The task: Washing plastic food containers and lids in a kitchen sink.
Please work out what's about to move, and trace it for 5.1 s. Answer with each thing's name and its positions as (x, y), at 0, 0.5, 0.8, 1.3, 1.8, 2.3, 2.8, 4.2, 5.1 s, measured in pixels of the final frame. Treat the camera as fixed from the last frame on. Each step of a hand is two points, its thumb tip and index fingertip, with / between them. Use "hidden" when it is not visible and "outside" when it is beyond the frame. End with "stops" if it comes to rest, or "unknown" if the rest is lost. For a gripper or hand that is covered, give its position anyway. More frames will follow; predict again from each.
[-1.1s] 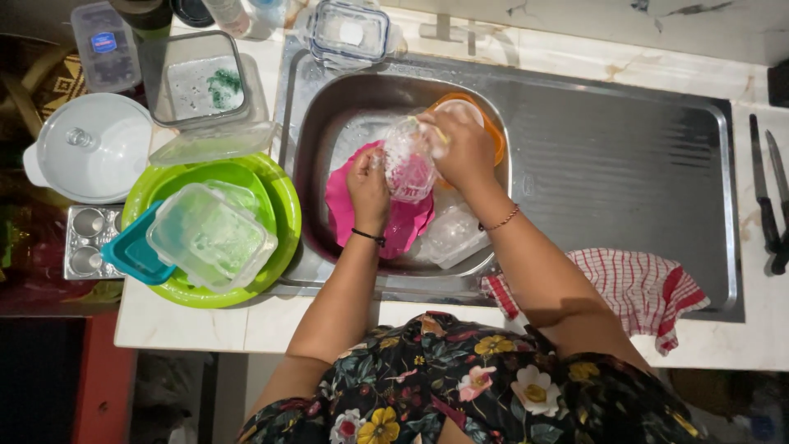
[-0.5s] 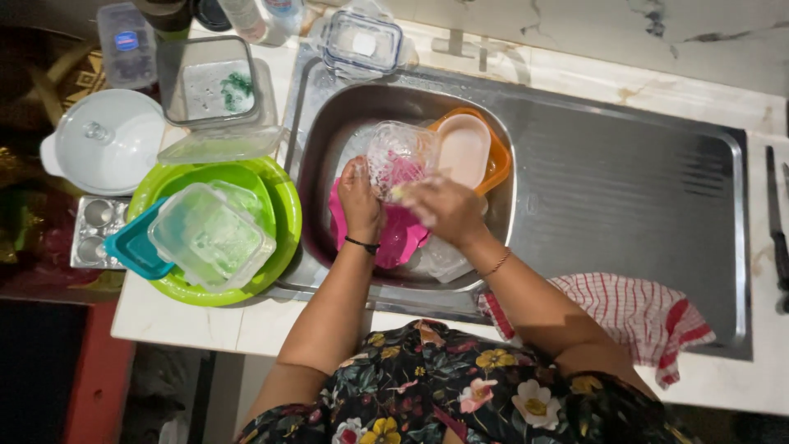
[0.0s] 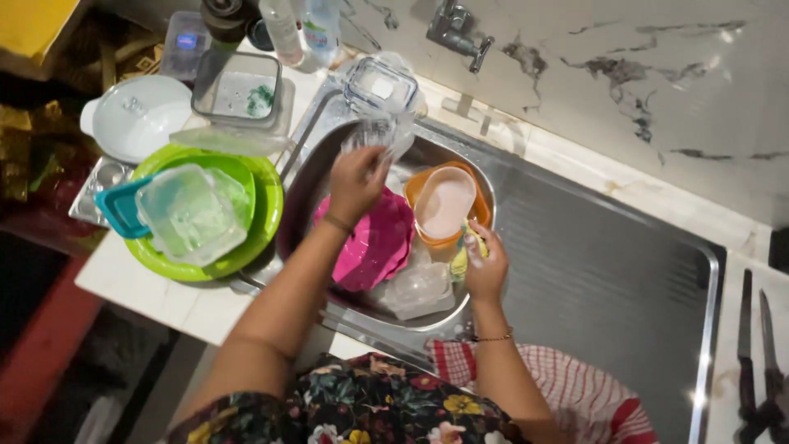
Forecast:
clear patterned container: (380, 137) (380, 92) stops
yellow and green sponge: (466, 252) (481, 250) (497, 238) (493, 235) (490, 233) (475, 239) (457, 254) hidden hidden
translucent white oval container: (444, 203) (444, 203) (444, 203) (444, 199) (446, 186) (444, 188) (433, 247) (402, 234) (407, 238)
left hand: (388, 163)/(384, 152) (395, 119)/(393, 88) (389, 179)/(392, 167) (430, 199)/(412, 191) (422, 181)/(415, 180) (416, 196)/(407, 199) (424, 251)/(431, 206) (380, 219)/(413, 212) (388, 226)/(413, 212)
right hand: (467, 235)/(470, 224) (499, 230)/(494, 219) (526, 228)/(506, 218) (520, 223)/(500, 219) (513, 220)/(500, 214) (495, 223)/(490, 207) (456, 235)/(458, 227) (409, 236)/(408, 223) (418, 289)/(406, 278)

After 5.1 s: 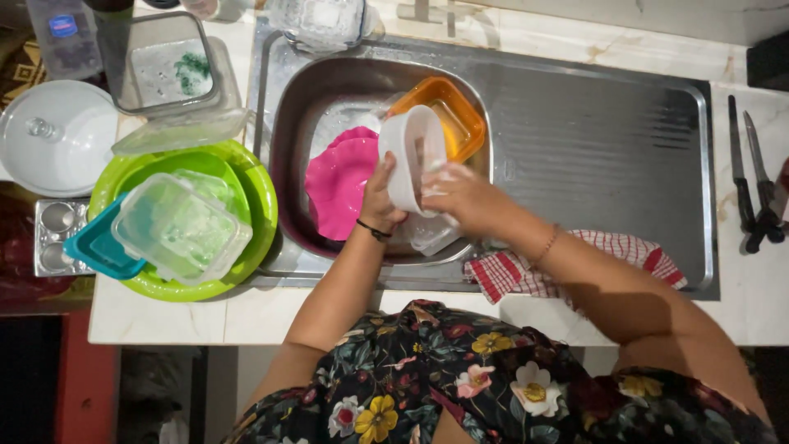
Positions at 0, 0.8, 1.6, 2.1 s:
yellow and green sponge: hidden (420, 200) (442, 115) (411, 188)
left hand: (386, 156)/(405, 134) (389, 153)/(392, 121) (371, 147)/(405, 126) (372, 150)/(404, 137)
right hand: (439, 210)/(423, 203) (424, 207)/(414, 194) (451, 118)/(457, 102) (414, 182)/(405, 167)

